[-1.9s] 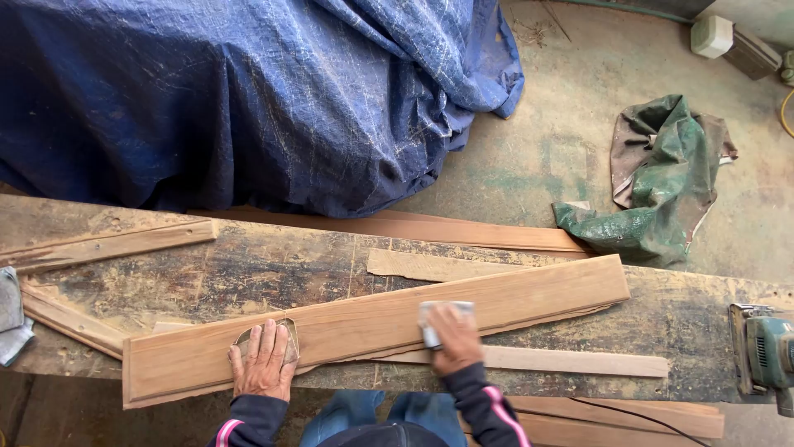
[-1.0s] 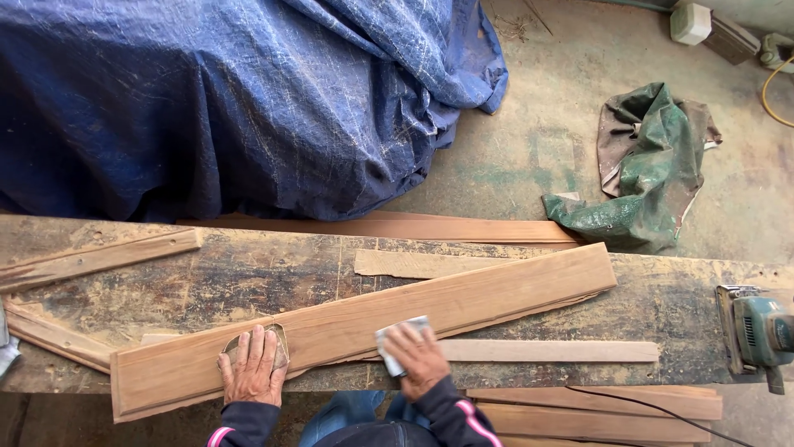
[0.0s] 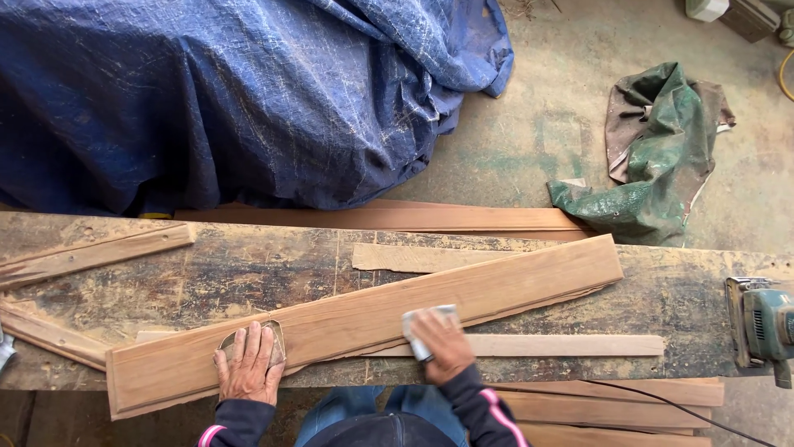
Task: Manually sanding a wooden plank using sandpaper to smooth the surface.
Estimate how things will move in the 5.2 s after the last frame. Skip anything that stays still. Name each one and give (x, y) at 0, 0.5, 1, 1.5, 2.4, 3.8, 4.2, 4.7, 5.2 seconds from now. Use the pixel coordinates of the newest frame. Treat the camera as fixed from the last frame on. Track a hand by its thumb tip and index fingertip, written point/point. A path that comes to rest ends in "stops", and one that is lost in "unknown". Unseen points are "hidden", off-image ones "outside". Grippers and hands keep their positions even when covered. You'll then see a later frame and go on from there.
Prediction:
pale grey-white sanding pad: (429, 330) (407, 316) (584, 267) (593, 261) (507, 296) (413, 283) (406, 328) (417, 319) (374, 350)
worn brown sandpaper piece: (253, 345) (271, 335) (432, 309) (509, 286) (380, 318) (219, 354) stops
left hand: (281, 365)/(267, 331) (298, 356)/(286, 322) (442, 330)/(448, 297) (521, 311)/(528, 276) (402, 339)/(396, 303) (248, 372)/(235, 337) stops
right hand: (437, 352)/(416, 323) (413, 343)/(389, 312) (566, 274)/(572, 251) (575, 272)/(580, 248) (499, 315)/(492, 285) (393, 301)/(383, 275) (407, 345)/(392, 317) (412, 334)/(404, 307) (379, 367)/(364, 351)

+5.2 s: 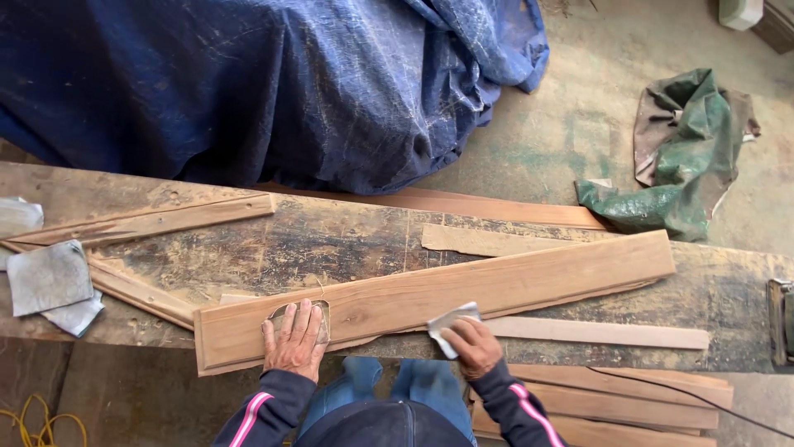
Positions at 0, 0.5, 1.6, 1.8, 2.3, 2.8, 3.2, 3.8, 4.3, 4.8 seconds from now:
pale grey-white sanding pad: (454, 328) (441, 332) (433, 345) (535, 317) (565, 309) (616, 303) (683, 264) (624, 270) (574, 265) (646, 273)
worn brown sandpaper piece: (298, 323) (329, 318) (356, 318) (358, 316) (462, 302) (466, 306) (467, 302) (352, 322) (365, 314) (539, 276)
left hand: (321, 343)/(314, 310) (362, 331)/(342, 301) (389, 323)/(366, 299) (389, 323)/(368, 298) (483, 315)/(470, 288) (487, 316)/(475, 293) (489, 317)/(477, 289) (375, 329)/(358, 304) (392, 321)/(371, 298) (551, 293)/(554, 266)
right hand: (457, 343)/(446, 328) (443, 350)/(436, 332) (444, 348)/(431, 338) (544, 320)/(532, 307) (571, 311)/(562, 301) (620, 303)/(613, 293) (683, 276)/(680, 263) (609, 280)/(604, 259) (572, 283)/(562, 258) (643, 289)/(636, 263)

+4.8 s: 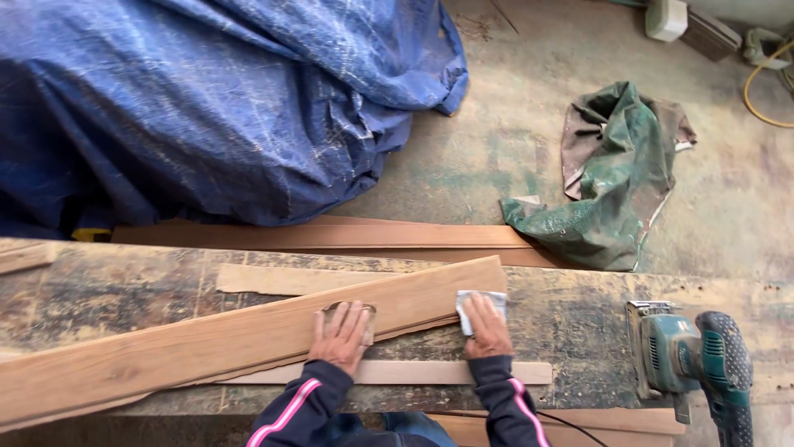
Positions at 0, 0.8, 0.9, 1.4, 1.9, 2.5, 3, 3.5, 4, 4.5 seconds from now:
pale grey-white sanding pad: (481, 310) (565, 330) (561, 326) (447, 309) (425, 311) (468, 309) (566, 331) (474, 295) (440, 298) (263, 307)
worn brown sandpaper piece: (347, 323) (457, 292) (469, 291) (319, 319) (318, 323) (354, 313) (482, 283) (256, 368) (257, 380) (146, 418)
left hand: (365, 341)/(364, 310) (468, 309)/(478, 281) (475, 308)/(485, 279) (341, 332)/(334, 306) (342, 335)/(333, 310) (375, 328)/(371, 300) (492, 301)/(501, 277) (289, 379)/(270, 349) (286, 382)/(264, 355) (153, 426)/(148, 402)
right hand: (480, 329)/(469, 300) (561, 335)/(565, 318) (556, 330)/(561, 313) (441, 328)/(432, 296) (426, 332)/(409, 301) (472, 323)/(457, 299) (560, 337)/(566, 323) (466, 314)/(458, 285) (439, 316)/(422, 296) (273, 325)/(254, 306)

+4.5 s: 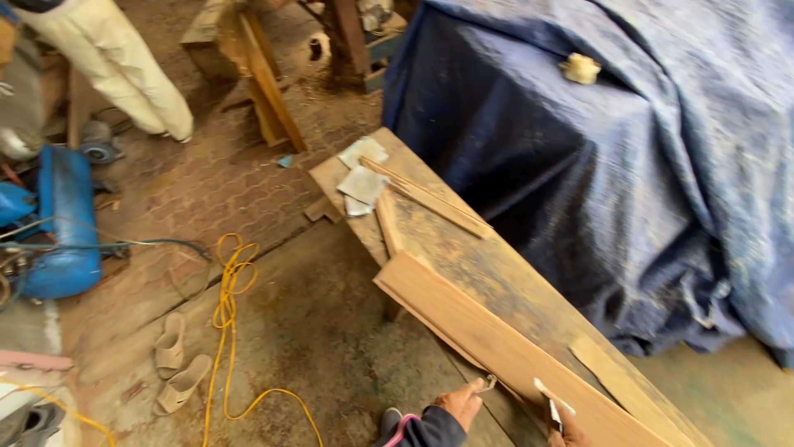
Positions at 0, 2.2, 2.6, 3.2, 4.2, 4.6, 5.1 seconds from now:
pale grey-white sanding pad: (553, 404) hidden (486, 340) (440, 285) (444, 263) (441, 259) (444, 268)
worn brown sandpaper piece: (474, 389) (416, 262) (404, 260) (375, 252) (376, 267) stops
left hand: (478, 400)/(479, 380) (423, 281)/(432, 257) (411, 280)/(420, 257) (374, 266)/(387, 249) (381, 284)/(393, 266) stops

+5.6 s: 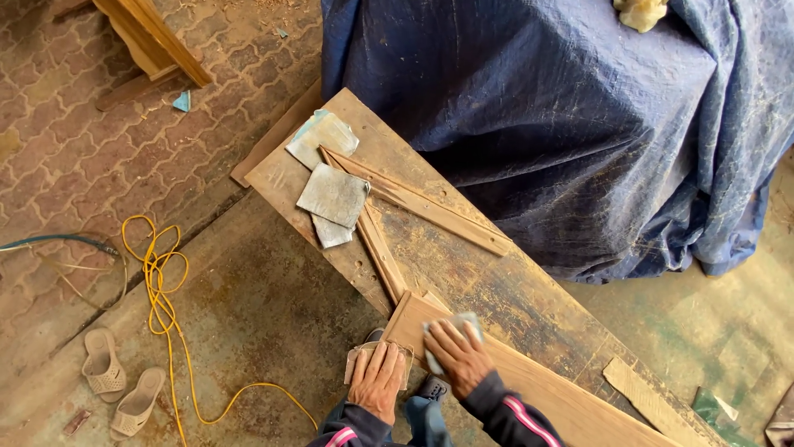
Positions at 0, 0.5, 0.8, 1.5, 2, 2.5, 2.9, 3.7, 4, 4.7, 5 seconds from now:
pale grey-white sanding pad: (452, 340) (472, 359) (463, 342) (569, 409) (549, 402) (519, 403) (501, 412) (435, 369) (502, 414) (538, 431) (527, 411)
worn brown sandpaper piece: (378, 364) (376, 366) (374, 367) (370, 353) (387, 342) (391, 338) (387, 337) (435, 321) (433, 322) (433, 325) (419, 334)
left hand: (395, 382)/(399, 353) (392, 385)/(397, 355) (390, 386)/(394, 356) (379, 373)/(389, 345) (393, 364)/(410, 342) (396, 360)/(413, 340) (393, 358)/(411, 340) (431, 339)/(437, 334) (429, 343)/(435, 336) stops
right hand: (441, 360)/(425, 331) (466, 377)/(449, 347) (441, 365)/(444, 328) (549, 411)/(561, 386) (535, 414)/(547, 380) (504, 420)/(513, 381) (489, 427)/(499, 393) (404, 381)/(407, 354) (477, 422)/(481, 400) (512, 441)/(515, 420) (508, 431)/(505, 405)

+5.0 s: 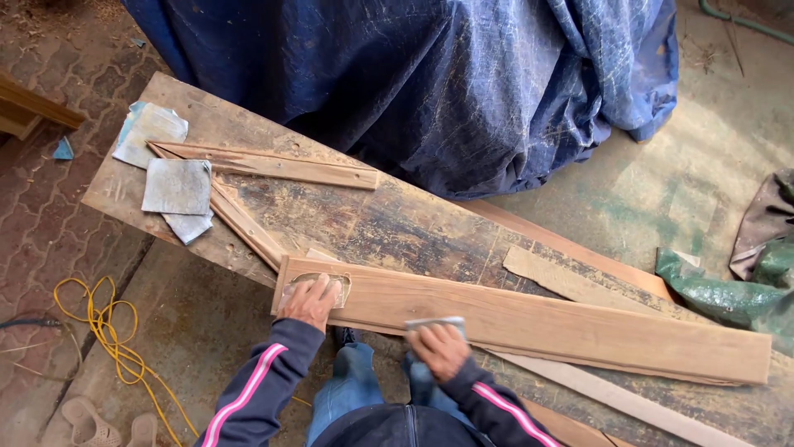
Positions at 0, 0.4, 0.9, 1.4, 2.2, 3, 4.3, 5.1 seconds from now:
pale grey-white sanding pad: (435, 328) (605, 338) (363, 279) (307, 267) (285, 276) (305, 223) (384, 295) (572, 359)
worn brown sandpaper piece: (316, 292) (347, 315) (346, 328) (343, 334) (356, 331) (357, 329) (305, 317) (300, 305)
left hand: (326, 302)/(337, 286) (365, 327)/(364, 303) (371, 336)/(369, 316) (361, 340)/(358, 323) (379, 330)/(369, 320) (378, 336)/(373, 319) (312, 331)/(327, 311) (309, 325)/(321, 303)
right hand: (422, 352)/(411, 329) (594, 347)/(585, 322) (363, 297)/(339, 286) (313, 281)/(292, 276) (299, 293)/(286, 297) (302, 242)/(292, 235) (372, 307)/(367, 282) (526, 341)/(530, 317)

